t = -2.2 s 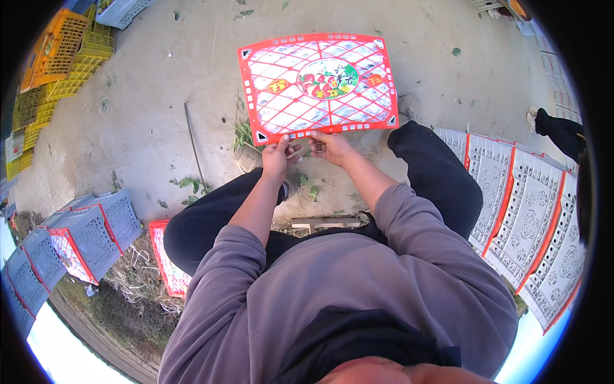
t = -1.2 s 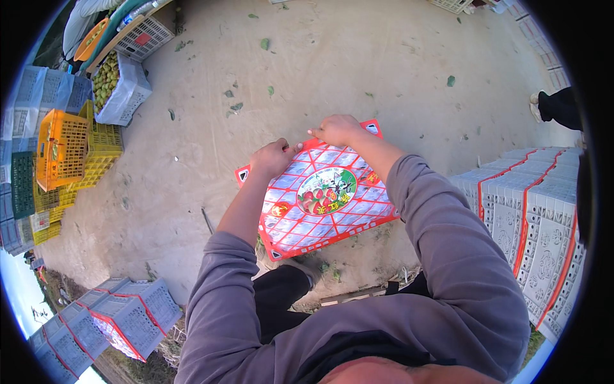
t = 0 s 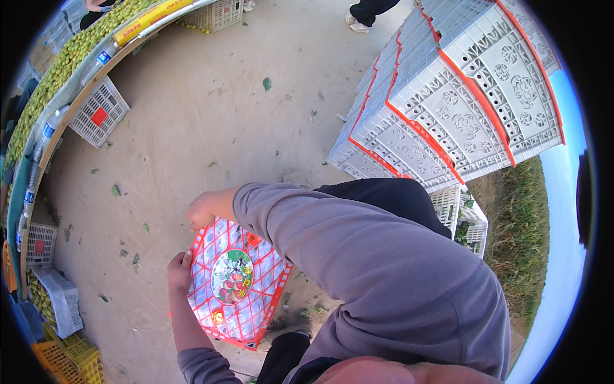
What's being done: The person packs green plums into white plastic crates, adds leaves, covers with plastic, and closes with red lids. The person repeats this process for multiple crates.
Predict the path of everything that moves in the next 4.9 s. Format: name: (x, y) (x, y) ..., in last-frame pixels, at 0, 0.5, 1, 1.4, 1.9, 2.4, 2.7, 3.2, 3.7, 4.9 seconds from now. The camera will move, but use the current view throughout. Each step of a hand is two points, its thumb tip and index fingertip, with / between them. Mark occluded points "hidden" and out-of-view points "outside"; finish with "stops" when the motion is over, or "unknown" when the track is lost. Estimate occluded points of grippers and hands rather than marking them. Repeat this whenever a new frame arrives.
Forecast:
white crate with red lid: (233, 278) (235, 276) (229, 265) (230, 275) (317, 200) (362, 194) (346, 197) (334, 195) stops
metal hook rod with T-handle: (213, 364) (213, 364) (213, 364) (213, 364) (213, 364) (213, 364) (213, 364) (239, 357) (238, 355) (226, 313)
left hand: (189, 251)/(191, 262) (171, 290)/(157, 292) (225, 322)/(226, 323) (219, 332)/(220, 327) (258, 220)/(243, 219) (305, 208)/(288, 191) (199, 344)/(188, 339) (299, 358)/(291, 365) (294, 368)/(294, 368) (265, 290)/(264, 287)
right hand: (193, 231)/(201, 224) (204, 199)/(201, 191) (267, 180)/(251, 164) (210, 234)/(204, 211) (349, 175)/(353, 169) (339, 217)/(327, 198) (333, 206)/(321, 193) (375, 193)/(368, 181) (414, 190)/(410, 183) (298, 318)/(310, 311)

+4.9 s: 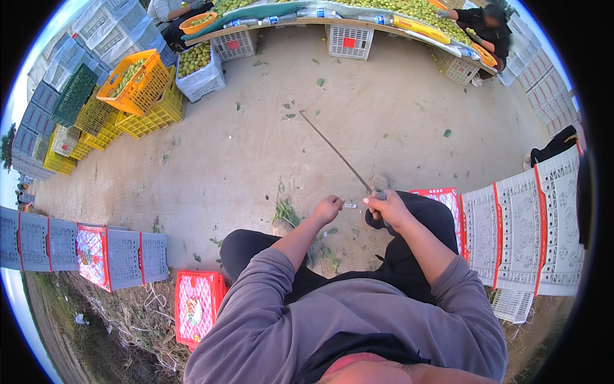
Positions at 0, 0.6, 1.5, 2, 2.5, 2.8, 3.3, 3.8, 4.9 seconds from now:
metal hook rod with T-handle: (341, 156) (376, 154) (359, 144) (352, 120) (414, 130) (410, 102) (402, 86) (419, 64) hidden
wooden folding stool: hidden (346, 291) (332, 284) (326, 271) stops
left hand: (343, 199)/(341, 202) (346, 324)/(347, 332) (304, 310)/(307, 308) (308, 292)/(308, 290) (323, 201)/(323, 192) (289, 174)/(287, 172) (324, 111)/(320, 102) (324, 119)/(320, 106) (324, 118)/(322, 104)
right hand: (364, 200)/(371, 207) (377, 166)/(387, 167) (377, 173)/(381, 168) (375, 145)/(382, 156) (424, 176)/(424, 174) (421, 137)/(425, 130) (407, 107)/(404, 111) (425, 74)/(437, 70) (392, 63)/(393, 64)

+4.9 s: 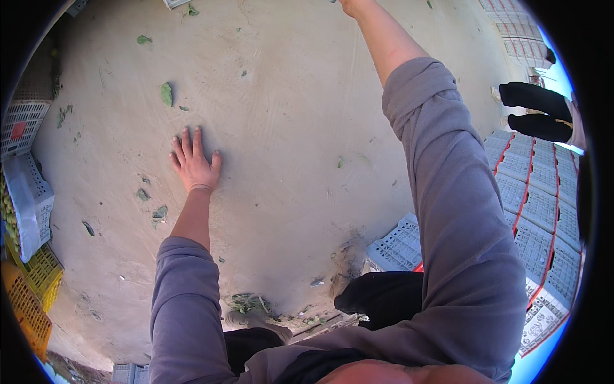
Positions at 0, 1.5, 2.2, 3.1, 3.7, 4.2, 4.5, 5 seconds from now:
metal hook rod with T-handle: hidden (457, 364) (464, 322) outside (373, 320) (155, 159) (59, 82) (84, 18)
lined white crate of green plums: hidden (386, 240) (375, 216) (258, 284) (269, 318) (274, 310) (277, 309) (279, 307)
clear plastic liner: hidden (316, 225) (315, 227) (284, 302) (294, 338) (300, 332) (308, 330) (318, 328)
left hand: (214, 153)/(196, 128) (245, 200)/(233, 171) (306, 100)/(291, 96) (234, 316)/(223, 313) (182, 322)/(172, 310) (190, 298)/(196, 295) (192, 301)/(199, 297) (202, 306)/(206, 306)
right hand: outside (500, 381)/(484, 381) (527, 356)/(509, 360) outside (432, 325)/(430, 328) (254, 210)/(260, 203) (86, 109)/(98, 105) (87, 18)/(95, 13)

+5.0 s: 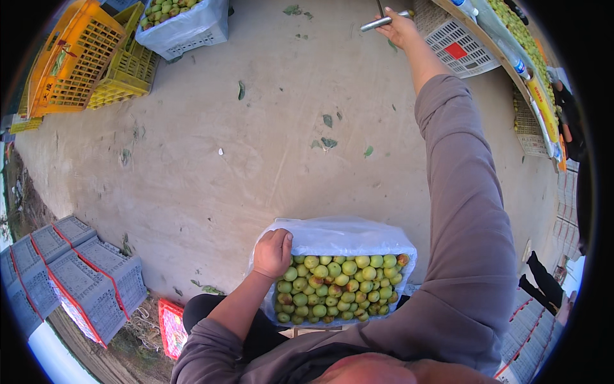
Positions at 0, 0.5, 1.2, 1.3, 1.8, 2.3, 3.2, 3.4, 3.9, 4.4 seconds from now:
metal hook rod with T-handle: (380, 6) (376, 44) (509, 269) (512, 281) outside outside (217, 244) (212, 206) (171, 212) (190, 352)
lined white crate of green plums: (336, 280) (332, 288) (332, 289) (332, 289) (334, 289) (327, 307) (326, 299) stops
lined white crate of green plums: hidden hidden (402, 109) (408, 131) (421, 193) (413, 196) stops
lined white crate of brownish green plums: (182, 21) (182, 21) (182, 21) (182, 21) (182, 21) (182, 21) (182, 21) (182, 21) (182, 21) (163, 104)
clear plastic liner: (336, 324) (329, 328) (320, 326) (320, 326) (325, 322) (319, 329) (320, 322) stops
left hand: (289, 235)/(288, 238) (287, 235)/(284, 238) (266, 236)/(266, 222) (262, 262)/(266, 248) (263, 291)/(265, 272) (280, 328)/(287, 305) (276, 271)/(284, 265) (252, 266)/(257, 249) (212, 298)/(216, 288) (150, 263)/(154, 254)
right hand: (385, 10)/(384, 11) (368, 88)/(373, 85) (546, 313)/(546, 310) unknown

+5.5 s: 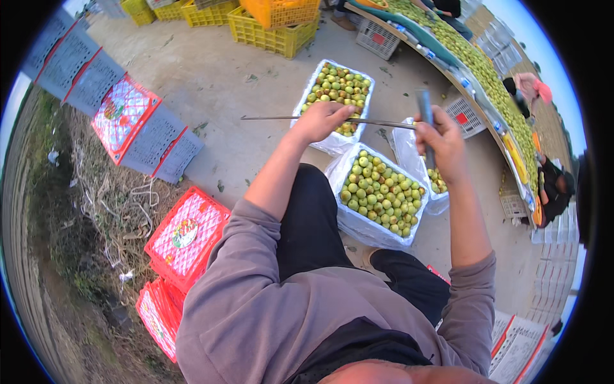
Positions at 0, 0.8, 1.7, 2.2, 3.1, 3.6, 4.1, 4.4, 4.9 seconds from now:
metal hook rod with T-handle: (331, 119) hidden hidden hidden (259, 139) stops
bunch of green leaves: hidden outside (360, 375) outside (388, 192) (398, 202) stops
clear plastic liner: (365, 230) (365, 230) (365, 230) (365, 230) (365, 230) (365, 230) (347, 224) (348, 217) (332, 230)
left hand: (348, 110)/(341, 122) (297, 109)/(293, 113) (323, 144)/(318, 141) (350, 147)/(346, 146) (358, 172)/(364, 154) (346, 162)/(349, 158) (329, 158)/(333, 167) (327, 157)/(331, 163) (313, 161)/(313, 165)
right hand: (421, 128)/(416, 119) (399, 381)/(399, 379) (350, 366)/(349, 366) outside (390, 200)/(385, 202) (422, 221)/(423, 218) (398, 216)/(389, 218) (401, 211)/(392, 211) (393, 236)/(389, 236)

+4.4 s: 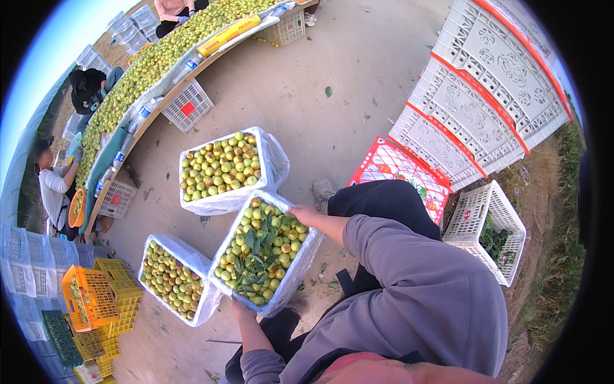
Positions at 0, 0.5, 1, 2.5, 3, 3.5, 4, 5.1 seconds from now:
clear plastic liner: (293, 274) (308, 281) (303, 279) (274, 275) (280, 265) (284, 271) (290, 272) (283, 247)
left hand: (234, 292)/(241, 283) (240, 296)/(245, 292) (213, 288)/(215, 288) (244, 303)/(236, 305) (298, 261)/(291, 258) (269, 304)/(268, 313) (274, 278)/(285, 275) (255, 281)/(263, 277)
right hand: (288, 207)/(290, 212) (320, 205)/(320, 206) (320, 191)/(320, 195) (282, 278)/(264, 266) (308, 277)/(307, 274) (293, 269)/(289, 267) (301, 261)/(302, 262) (322, 201)/(322, 204)

